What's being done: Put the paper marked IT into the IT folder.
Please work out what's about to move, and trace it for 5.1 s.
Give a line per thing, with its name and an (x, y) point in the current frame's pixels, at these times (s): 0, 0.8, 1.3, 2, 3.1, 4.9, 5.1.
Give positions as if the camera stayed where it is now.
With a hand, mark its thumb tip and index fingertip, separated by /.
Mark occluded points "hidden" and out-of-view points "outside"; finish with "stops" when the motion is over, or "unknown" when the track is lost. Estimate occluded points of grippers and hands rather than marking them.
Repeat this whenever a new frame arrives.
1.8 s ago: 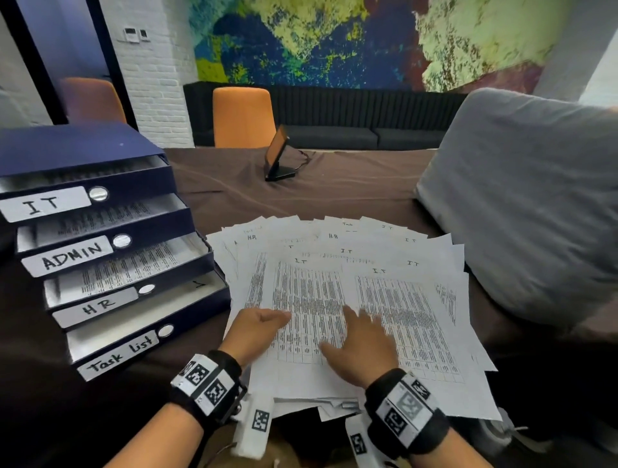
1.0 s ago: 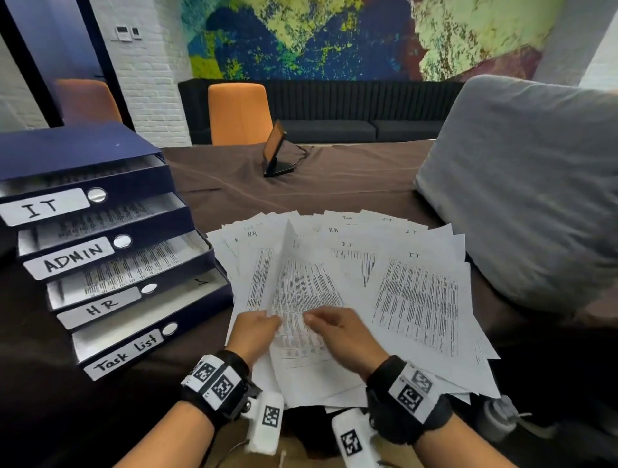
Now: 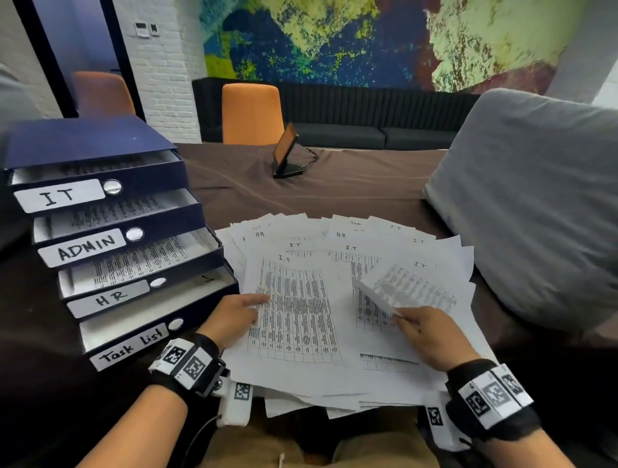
stack of papers marked IT: (293, 317) (304, 308) (308, 310) (301, 307) (290, 286) (283, 282) (295, 311)
left hand: (254, 316)/(271, 298) (245, 323)/(266, 306) (247, 325)/(272, 307) (246, 326)/(268, 308) (245, 319)/(258, 301) (251, 304)/(261, 295) (250, 318)/(262, 292)
right hand: (392, 316)/(389, 323) (388, 332)/(425, 312) (407, 320)/(411, 315) (455, 310)/(448, 312) (395, 305)/(411, 305) (426, 302)/(427, 302) (470, 291)/(463, 284)

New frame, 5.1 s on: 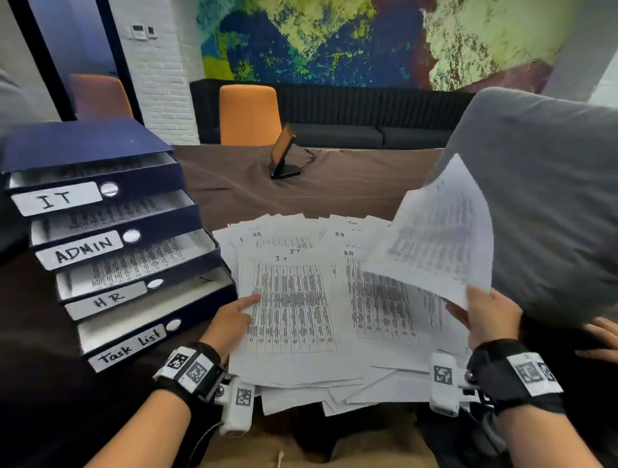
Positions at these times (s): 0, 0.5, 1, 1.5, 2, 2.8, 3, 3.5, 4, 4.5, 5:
stack of papers marked IT: (292, 311) (291, 310) (321, 252) (331, 235) (332, 236) (340, 170) (333, 235) (306, 212) (262, 224) (183, 192) (136, 171)
left hand: (247, 318)/(259, 292) (263, 317)/(250, 277) (279, 271)/(284, 260) (291, 200)/(294, 197) (308, 188)/(299, 173) (307, 126)/(314, 123) (315, 193)/(307, 183) (288, 223)/(279, 217) (213, 208)/(222, 202) (6, 151)/(95, 144) outside/(89, 146)
right hand: (464, 289)/(457, 281) (343, 322)/(342, 320) (383, 262)/(384, 248) (379, 208)/(376, 203) (371, 208)/(374, 194) (392, 142)/(386, 137) (372, 199)/(371, 191) (367, 271)/(366, 276) (316, 258)/(313, 248) (260, 198)/(246, 186) (220, 166)/(199, 158)

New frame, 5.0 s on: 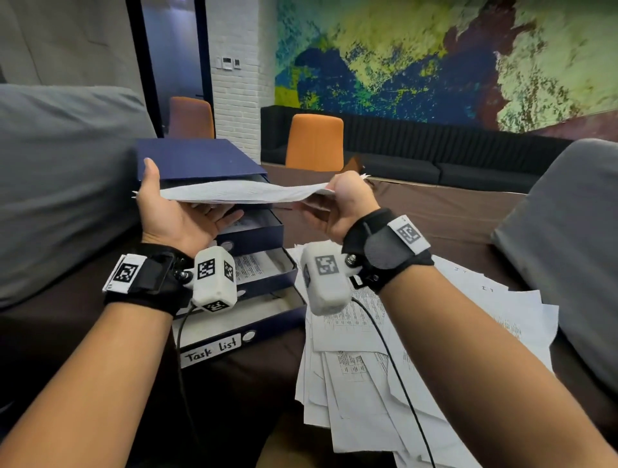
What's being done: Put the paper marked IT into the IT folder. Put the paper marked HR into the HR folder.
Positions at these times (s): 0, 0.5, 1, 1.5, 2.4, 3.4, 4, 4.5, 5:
stack of papers marked IT: (246, 192) (261, 184) (212, 187) (204, 185) stops
stack of papers marked HR: (425, 362) (425, 362) (425, 362) (425, 362) (450, 349) (459, 359) (431, 350) (379, 335) (371, 352)
left hand: (150, 162)/(218, 168) (177, 183)/(221, 194) (157, 188)/(211, 207) (214, 165)/(219, 169) (384, 314)/(378, 318) (392, 352)/(385, 351) (386, 326)/(374, 336) (340, 338)/(344, 330) (323, 348)/(331, 346)
right hand: (327, 198)/(307, 187) (320, 192)/(304, 188) (277, 184)/(275, 203) (278, 212)/(276, 224) (490, 331)/(491, 342) (512, 365)/(517, 390) (473, 342)/(460, 352) (458, 325)/(471, 348) (500, 346)/(499, 355)

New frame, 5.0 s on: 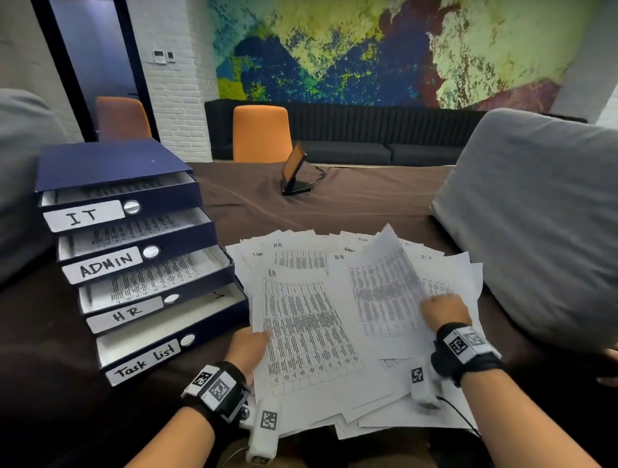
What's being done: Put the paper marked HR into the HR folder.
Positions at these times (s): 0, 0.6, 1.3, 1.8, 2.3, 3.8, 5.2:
stack of papers marked HR: (309, 333) (307, 337) (301, 316) (313, 325) (329, 334) (235, 298) (361, 271)
stack of papers marked Admin: hidden hidden hidden hidden hidden (354, 335) (350, 369)
left hand: (267, 337)/(276, 334) (263, 327)/(274, 333) (254, 339)/(262, 329) (263, 341)/(272, 340) (265, 357)/(273, 347) (248, 320)/(261, 324) (333, 241)/(329, 233)
right hand: (430, 307)/(430, 315) (415, 299)/(411, 302) (353, 296)/(355, 297) (415, 289)/(411, 291) (464, 301)/(462, 307) (395, 312)/(399, 322) (394, 251)/(391, 235)

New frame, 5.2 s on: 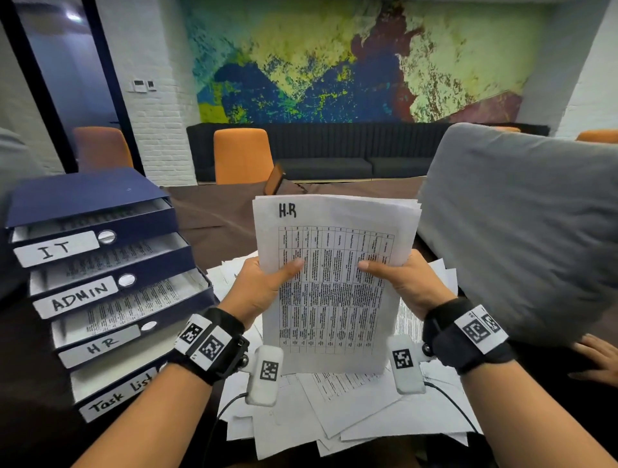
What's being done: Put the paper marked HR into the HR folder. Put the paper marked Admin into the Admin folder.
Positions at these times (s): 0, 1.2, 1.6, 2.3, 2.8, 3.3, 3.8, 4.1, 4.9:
stack of papers marked HR: (330, 285) (263, 303) (228, 309) (165, 301) (145, 302) (131, 306) stops
stack of papers marked Admin: (348, 391) (348, 391) (348, 391) (348, 391) (348, 391) (348, 391) (330, 349) (328, 331) (274, 357)
left hand: (302, 259)/(300, 251) (103, 295)/(183, 264) (76, 316)/(136, 286) (107, 320)/(146, 303) (123, 308)/(129, 317) (147, 297)/(164, 294) (271, 329)/(279, 341) (269, 334)/(261, 338) (243, 361)/(246, 358)
right hand: (361, 264)/(358, 248) (323, 309)/(313, 308) (296, 296)/(285, 295) (237, 277)/(238, 285) (228, 273)/(229, 278) (308, 290)/(309, 297) (365, 348)/(388, 337) (374, 338)/(369, 341) (346, 353)/(363, 335)

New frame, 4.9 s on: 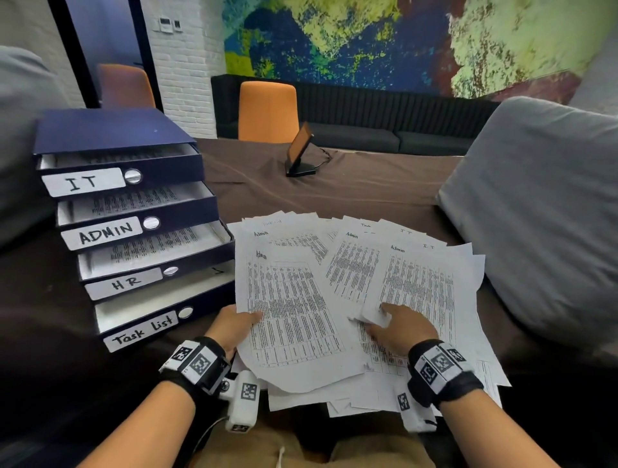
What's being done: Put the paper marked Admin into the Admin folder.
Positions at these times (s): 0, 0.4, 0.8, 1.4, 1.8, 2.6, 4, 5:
stack of papers marked Admin: (292, 317) (292, 315) (307, 317) (304, 308) (294, 304) (301, 314) (298, 311) (383, 213)
left hand: (259, 317)/(261, 314) (260, 316)/(263, 313) (266, 300)/(271, 307) (270, 318)/(258, 309) (254, 309)/(259, 301) (267, 315)/(268, 306) (256, 316)/(267, 316) (315, 235)/(302, 228)
right hand: (363, 323)/(381, 308) (384, 314)/(381, 329) (292, 335)/(287, 334) (389, 292)/(430, 298) (412, 288)/(418, 298) (341, 323)/(342, 332) (418, 308)/(412, 300) (372, 239)/(368, 237)

